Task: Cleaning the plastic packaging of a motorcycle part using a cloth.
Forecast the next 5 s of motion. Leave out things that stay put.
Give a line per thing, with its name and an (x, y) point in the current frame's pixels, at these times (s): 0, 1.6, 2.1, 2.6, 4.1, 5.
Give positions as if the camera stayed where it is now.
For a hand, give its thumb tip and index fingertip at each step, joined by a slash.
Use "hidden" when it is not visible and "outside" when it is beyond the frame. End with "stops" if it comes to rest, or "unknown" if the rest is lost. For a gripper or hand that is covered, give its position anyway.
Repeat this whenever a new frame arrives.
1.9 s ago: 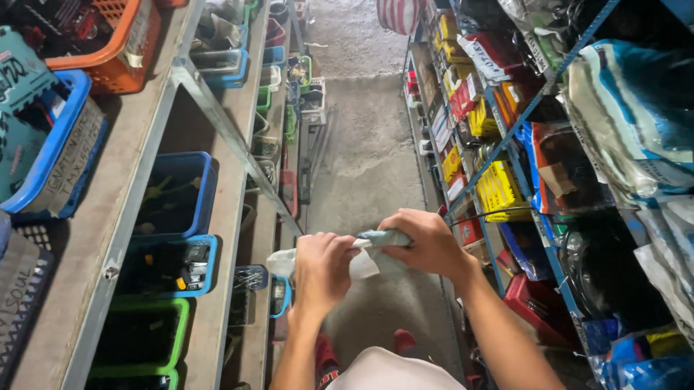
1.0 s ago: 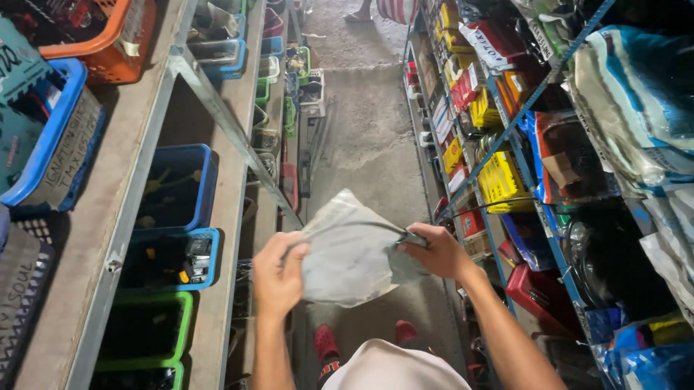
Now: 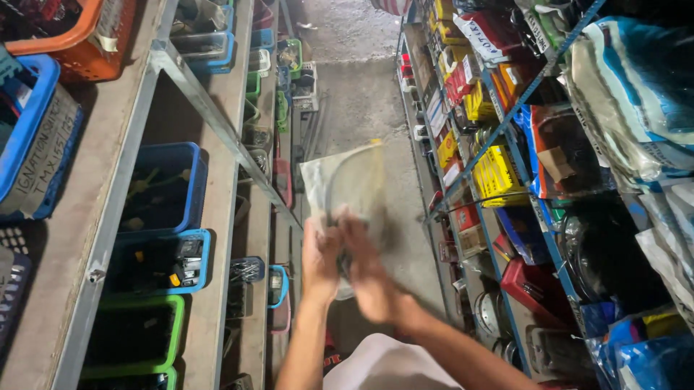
clear Makoto cable packet with yellow header: (345, 211) (337, 228) (346, 236) (359, 220) (341, 209) (436, 261)
small light blue cloth: (347, 249) (343, 251) (361, 221) (392, 240) (348, 212) (457, 205)
left hand: (337, 234)/(334, 219) (320, 245)/(331, 236) (326, 243)/(312, 204) (319, 219)/(278, 186) (333, 243)/(330, 206) (416, 257)/(432, 232)
right hand: (350, 262)/(351, 220) (344, 287)/(322, 245) (374, 274)/(356, 226) (423, 243)/(403, 243) (358, 273)/(353, 240) (447, 257)/(448, 214)

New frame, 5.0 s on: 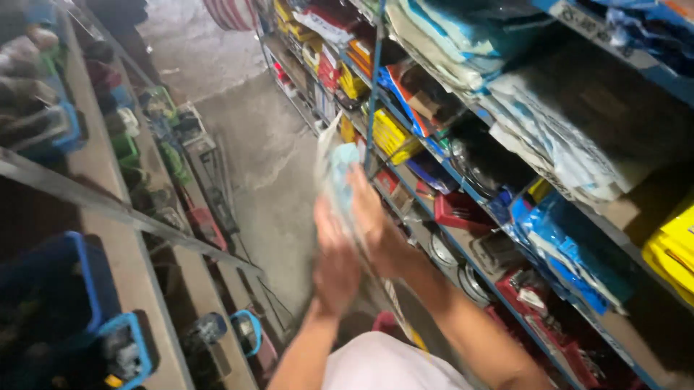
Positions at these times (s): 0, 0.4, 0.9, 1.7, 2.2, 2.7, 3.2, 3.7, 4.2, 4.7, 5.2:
clear Makoto cable packet with yellow header: (352, 227) (424, 236) (466, 220) (571, 323) outside outside outside (627, 382) outside outside outside
small light blue cloth: (344, 171) (424, 167) (511, 160) (634, 320) outside outside outside outside outside outside outside
left hand: (337, 233)/(341, 204) (410, 232)/(398, 196) (426, 192)/(462, 186) (530, 259)/(551, 284) outside outside outside (596, 343)/(623, 360) (621, 375)/outside outside outside
right hand: (353, 220)/(343, 182) (427, 246)/(408, 190) (473, 214)/(490, 174) (545, 306)/(602, 308) outside outside outside (582, 358)/(641, 382) (531, 368)/(568, 382) outside outside

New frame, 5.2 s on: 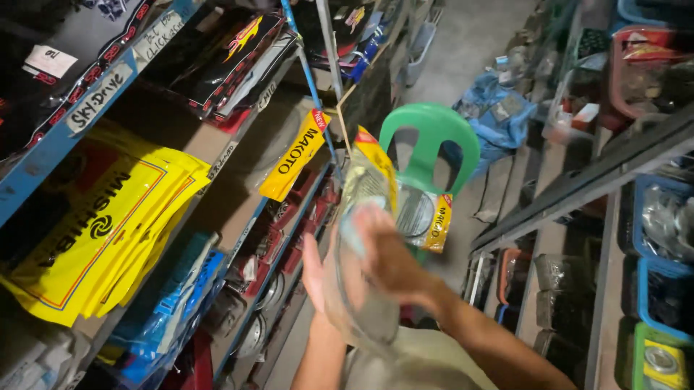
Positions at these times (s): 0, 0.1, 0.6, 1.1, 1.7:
clear Makoto cable packet with yellow header: (363, 249) (377, 249) (326, 272) (318, 269) (323, 278)
small light blue cloth: (358, 222) (370, 204) (311, 253) (281, 289) (318, 288)
left hand: (307, 241)/(342, 227) (316, 248)/(345, 228) (292, 258)/(307, 221) (271, 283)/(304, 249) (285, 270)/(309, 239)
right hand: (359, 257)/(353, 220) (375, 232)/(369, 199) (318, 301)/(309, 256) (277, 362)/(273, 295) (315, 344)/(310, 301)

